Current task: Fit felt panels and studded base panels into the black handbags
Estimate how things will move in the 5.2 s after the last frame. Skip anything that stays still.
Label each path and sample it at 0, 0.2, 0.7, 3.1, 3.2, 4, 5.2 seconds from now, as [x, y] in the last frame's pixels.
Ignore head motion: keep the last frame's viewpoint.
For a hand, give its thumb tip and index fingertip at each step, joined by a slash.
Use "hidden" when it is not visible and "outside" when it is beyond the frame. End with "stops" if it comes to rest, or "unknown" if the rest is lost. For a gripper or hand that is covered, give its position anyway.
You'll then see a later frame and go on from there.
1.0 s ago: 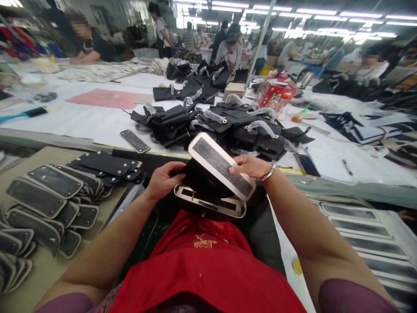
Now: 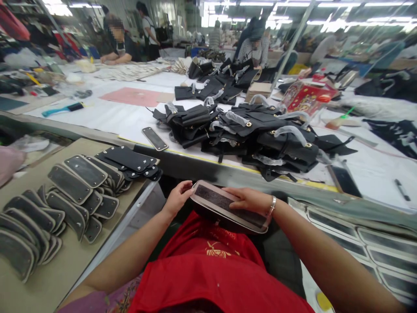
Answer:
black handbag shell: [225, 223] [224, 221] [212, 207] [222, 219] stops
white-edged felt panel with black lining: [228, 206] [226, 205] [216, 201] [224, 208] stops
left hand: [194, 189]/[192, 183] [194, 192]/[196, 181] [216, 226]/[223, 210] [196, 192]/[190, 195] [196, 191]/[190, 195] [197, 190]/[190, 195] [198, 188]/[190, 196]

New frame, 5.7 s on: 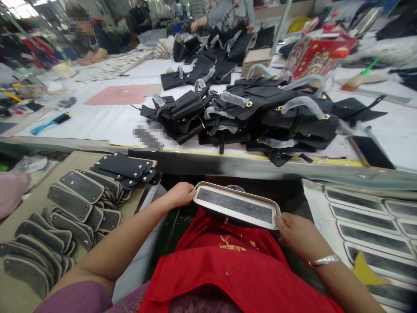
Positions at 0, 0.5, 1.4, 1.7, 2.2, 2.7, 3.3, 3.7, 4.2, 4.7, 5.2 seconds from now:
black handbag shell: [233, 221] [234, 222] [231, 219] [231, 217] [234, 192] [234, 186] [233, 189] [233, 220] [236, 222] [238, 221] [236, 196]
white-edged felt panel with black lining: [235, 205] [236, 206] [232, 205] [231, 204] [231, 204] [231, 199] [234, 202] [232, 206] [240, 210] [243, 211] [235, 209]
left hand: [195, 192]/[192, 200] [198, 193]/[193, 199] [203, 190]/[191, 193] [204, 190]/[193, 195] [201, 189]/[192, 195] [205, 188]/[195, 196] [204, 187]/[193, 192] [218, 193]/[222, 180] [239, 199]/[242, 202] [236, 203]/[246, 200] [230, 200]/[239, 200]
right hand: [276, 217]/[280, 230] [277, 218]/[279, 229] [276, 215]/[278, 229] [276, 215]/[279, 226] [279, 214]/[281, 221] [268, 204]/[277, 216] [265, 208]/[275, 218] [269, 209]/[272, 197] [262, 204]/[259, 205] [258, 206]/[261, 208] [247, 198]/[254, 198]

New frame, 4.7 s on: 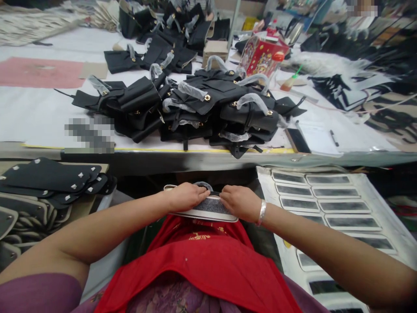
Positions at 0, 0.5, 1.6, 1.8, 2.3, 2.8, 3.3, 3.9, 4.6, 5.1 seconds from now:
black handbag shell: [203, 217] [200, 193] [192, 190] [195, 191] [196, 197] [204, 217] [206, 216] [202, 210] [196, 208] [195, 207]
white-edged felt panel with black lining: [207, 207] [200, 206] [199, 203] [198, 203] [195, 205] [197, 204] [197, 202] [196, 199] stops
left hand: [201, 200]/[210, 195] [195, 198]/[204, 196] [167, 195]/[178, 192] [170, 196]/[177, 194] [201, 221]/[202, 220] [203, 217]/[202, 218] [201, 213]/[199, 213] [199, 207]/[198, 209] [177, 204]/[175, 205] [163, 201]/[167, 200]
right hand: [221, 199]/[224, 200] [210, 194]/[216, 191] [195, 192]/[201, 189] [210, 194]/[215, 192] [222, 223]/[221, 223] [222, 218]/[221, 219] [221, 215]/[225, 230] [211, 209]/[203, 218] [193, 204]/[186, 214] [178, 203]/[167, 213]

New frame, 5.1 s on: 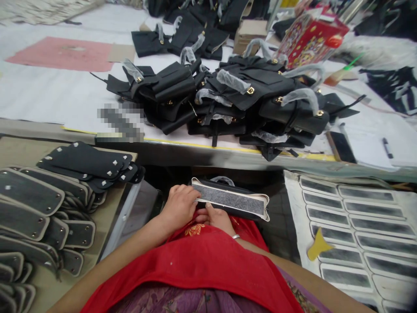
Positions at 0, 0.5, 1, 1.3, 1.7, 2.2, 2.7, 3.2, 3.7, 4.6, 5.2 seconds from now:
black handbag shell: [228, 211] [233, 214] [242, 229] [246, 227] [238, 226] [238, 222] [239, 223] [241, 225] [241, 224] [241, 231] [224, 227]
white-edged felt panel with black lining: [229, 200] [236, 203] [228, 213] [234, 210] [236, 211] [234, 208] [237, 210] [240, 212] [239, 212] [235, 212] [232, 210]
yellow forked scraper: [319, 245] [319, 245] [340, 259] [327, 252] [336, 228] [271, 210] [275, 215] [274, 215] [269, 212] [295, 207] [283, 240]
left hand: [196, 201]/[199, 200] [195, 203]/[195, 204] [242, 229]/[243, 202] [243, 228]/[246, 199] [272, 235]/[270, 204] [275, 189]/[269, 192] [274, 194]/[268, 201] [275, 202]/[262, 207] [263, 205]/[255, 209] [266, 230]/[259, 200] [266, 231]/[272, 203]
right hand: [207, 203]/[199, 213] [200, 202]/[193, 217] [331, 260]/[334, 263] [322, 249]/[327, 250] [328, 236]/[328, 237] [280, 207]/[283, 215] [274, 199]/[275, 205] [269, 201]/[271, 205] [261, 200]/[265, 203] [299, 196]/[301, 209] [288, 241]/[285, 236]

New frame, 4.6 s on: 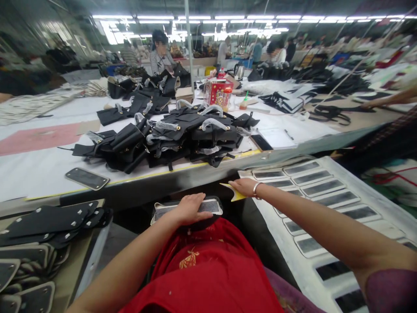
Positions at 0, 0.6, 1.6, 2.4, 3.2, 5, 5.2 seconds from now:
black handbag shell: [195, 223] [182, 226] [179, 222] [193, 222] [182, 221] [181, 223] [183, 219]
yellow forked scraper: [237, 192] [235, 219] [229, 221] [244, 204] [225, 183] [197, 177] [179, 186]
left hand: [210, 213]/[205, 195] [217, 217]/[214, 193] [218, 200]/[214, 191] [204, 200]/[203, 193] [214, 216]/[212, 198] [201, 215]/[197, 196] [135, 205]/[139, 197]
right hand: [229, 181]/[236, 190] [226, 214]/[228, 214] [218, 208]/[224, 212] [232, 203]/[232, 205] [213, 183]/[213, 185] [193, 180]/[197, 183] [178, 190]/[179, 190]

